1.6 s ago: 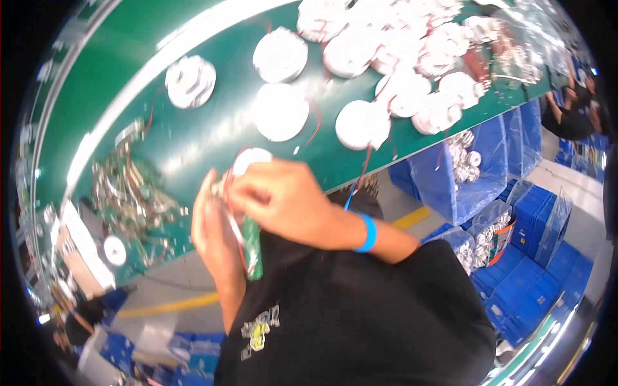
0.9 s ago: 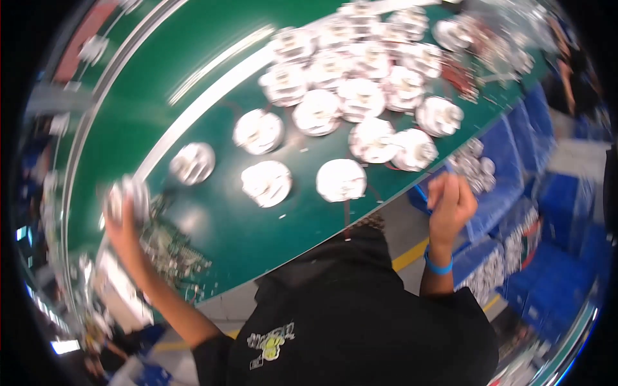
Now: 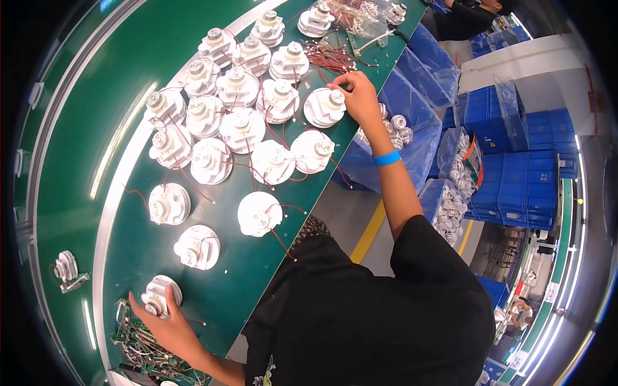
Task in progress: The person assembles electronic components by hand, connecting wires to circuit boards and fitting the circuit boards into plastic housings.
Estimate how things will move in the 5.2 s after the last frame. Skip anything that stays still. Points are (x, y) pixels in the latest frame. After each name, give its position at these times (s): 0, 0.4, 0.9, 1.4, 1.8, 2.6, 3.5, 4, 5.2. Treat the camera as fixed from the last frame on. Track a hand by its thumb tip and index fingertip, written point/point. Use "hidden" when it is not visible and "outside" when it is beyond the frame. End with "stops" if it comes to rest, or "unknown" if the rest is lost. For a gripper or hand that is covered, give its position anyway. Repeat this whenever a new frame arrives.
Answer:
white round motor housing: (160, 295) (165, 301) (165, 302) (173, 307) (196, 301) (203, 311) (198, 322) stops
red and black connector wire: hidden (355, 90) (328, 71) (350, 85) (233, 313) (220, 295) hidden hidden (232, 276)
green circuit board with wires: hidden hidden hidden hidden hidden hidden (92, 350) (120, 382) outside
left hand: (162, 292)/(133, 290) (150, 318)/(131, 301) (173, 321)/(133, 295) (180, 301)/(150, 300) (223, 294)/(172, 292) (231, 298)/(187, 294) (90, 357)/(80, 346) (116, 381)/(100, 372) outside
right hand: (332, 87)/(337, 81) (364, 106)/(368, 106) (334, 80)/(343, 79) (361, 82)/(354, 77) (236, 312)/(236, 309) (220, 302)/(222, 301) (179, 292)/(154, 286) (191, 305)/(172, 303) (148, 358)/(137, 336)

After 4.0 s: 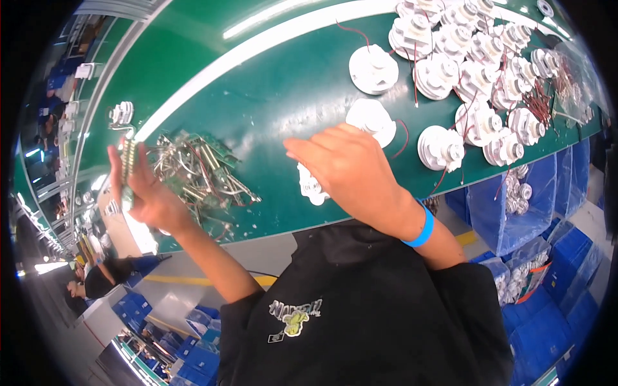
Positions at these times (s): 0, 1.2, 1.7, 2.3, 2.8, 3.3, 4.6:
green circuit board with wires: (128, 169) (134, 198) (256, 236) (274, 222) (283, 203) (294, 206) (297, 206)
left hand: (126, 163)/(117, 143) (126, 219)/(111, 193) (173, 284)/(213, 235) (246, 212)/(280, 191) (256, 191)/(282, 164) (270, 190)/(294, 166) (278, 193)/(282, 159)
right hand: (314, 162)/(297, 143) (195, 171)/(202, 144) (252, 199)/(283, 201) (283, 121)/(280, 106) (297, 176)/(288, 168) (300, 185)/(289, 179) (300, 196)/(289, 178)

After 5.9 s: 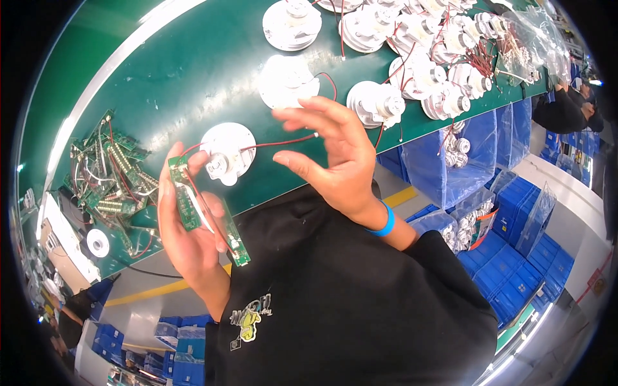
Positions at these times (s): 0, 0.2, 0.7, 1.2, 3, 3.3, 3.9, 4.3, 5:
white round motor housing: (227, 152) (227, 152) (227, 152) (227, 152) (227, 152) (227, 152) (227, 152) (146, 42) (73, 46)
red and black connector wire: (282, 142) (275, 143) (277, 146) (233, 150) (211, 150) (209, 149) hidden hidden hidden
green circuit board with wires: (198, 205) (196, 204) (198, 205) (212, 204) (200, 192) (198, 189) (195, 182) (55, 101) (73, 80)
left hand: (161, 184)/(175, 149) (157, 185)/(170, 151) (154, 186)/(167, 150) (172, 196)/(189, 145) (172, 195)/(174, 159) (175, 197)/(178, 156) (165, 187)/(158, 145) unknown
right hand: (282, 155)/(300, 103) (308, 154)/(309, 130) (310, 145)/(310, 134) (226, 184)/(220, 176) (237, 175)/(245, 185) (232, 180)/(241, 185) (225, 175)/(220, 165) (479, 115)/(481, 107) (455, 101)/(462, 101)

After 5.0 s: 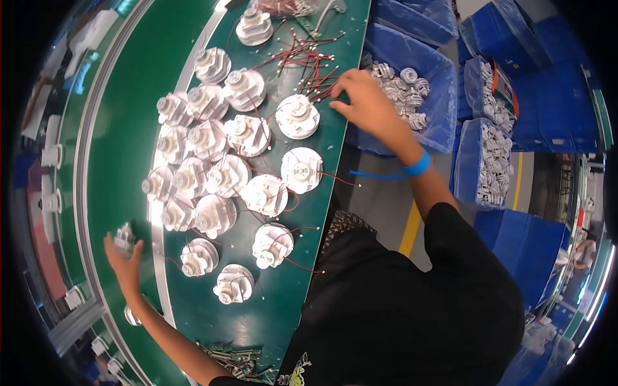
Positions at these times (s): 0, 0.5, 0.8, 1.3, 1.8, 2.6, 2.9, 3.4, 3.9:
green circuit board with wires: (167, 352) (165, 342) (164, 337) stops
white round motor housing: (124, 239) (144, 280) (197, 332) (239, 329) (251, 336) (248, 334) (249, 335) (247, 335) (242, 316)
red and black connector wire: hidden (304, 73) (294, 65) (265, 331) (254, 325) (252, 323) (251, 326) (252, 328) hidden
left hand: (133, 243)/(109, 232) (135, 279)/(140, 275) (189, 343)/(185, 326) (265, 307)/(223, 323) (274, 313)/(236, 326) (272, 317)/(237, 329) (271, 319)/(240, 329) (270, 317)/(240, 329) (188, 348)/(184, 343)
right hand: (336, 104)/(339, 95) (323, 75)/(317, 73) (299, 58)/(298, 61) (290, 324)/(265, 319) (261, 326)/(259, 320) (260, 329)/(265, 326) (259, 331)/(264, 329) (260, 331)/(263, 328) (244, 324)/(232, 319)

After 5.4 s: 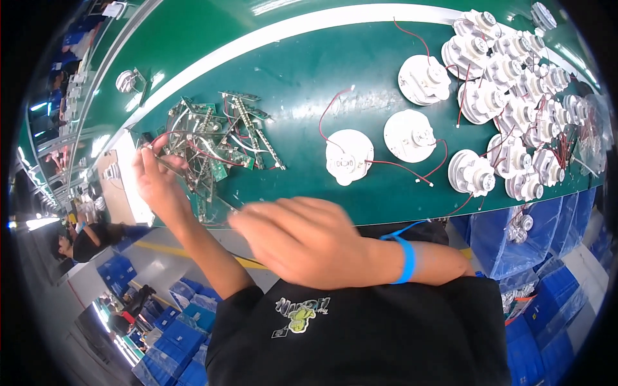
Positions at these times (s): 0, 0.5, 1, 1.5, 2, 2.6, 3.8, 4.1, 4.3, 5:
green circuit board with wires: (169, 166) (178, 169) (182, 150) (179, 148) (203, 170) (223, 188) (400, 236) (423, 229) (414, 232) (355, 227)
white round motor housing: (543, 15) (543, 15) (543, 15) (543, 15) (543, 15) (543, 15) (543, 15) outside outside (372, 59)
left hand: (142, 152)/(148, 144) (153, 150)/(157, 144) (158, 139)/(161, 128) (152, 154)/(149, 134) (166, 157)/(167, 134) (202, 144)/(208, 128) outside outside outside (327, 262)/(379, 233)
right hand: (257, 242)/(241, 215) (234, 169)/(231, 162) (226, 165)/(220, 155) (233, 168)/(217, 151) (252, 171)/(245, 168) (265, 204)/(242, 204) (411, 265)/(387, 259) (430, 255)/(417, 244) (427, 253)/(414, 245) (306, 309)/(331, 277)

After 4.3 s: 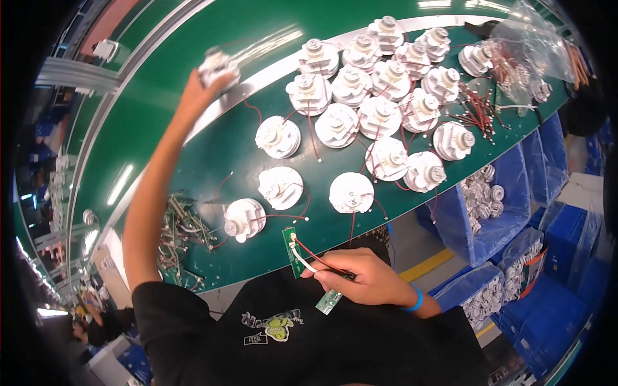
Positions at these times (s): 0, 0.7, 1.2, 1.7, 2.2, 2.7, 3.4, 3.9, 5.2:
green circuit board with wires: (303, 262) (267, 269) (247, 272) (228, 259) (219, 258) (220, 257) (225, 263) stops
white round motor housing: (218, 69) (234, 147) stops
left hand: (229, 75)/(213, 69) (238, 296)/(286, 270) (227, 262)/(262, 254) (209, 254)/(230, 238) (199, 253)/(218, 235) (202, 248)/(206, 227) (215, 251)/(217, 228) stops
right hand: (320, 277)/(309, 273) (246, 335)/(256, 309) (282, 230)/(278, 225) (203, 214)/(212, 201) (203, 221)/(204, 210) (223, 258)/(218, 251) (239, 252)/(225, 240) (244, 247)/(226, 239) (235, 245)/(227, 242)

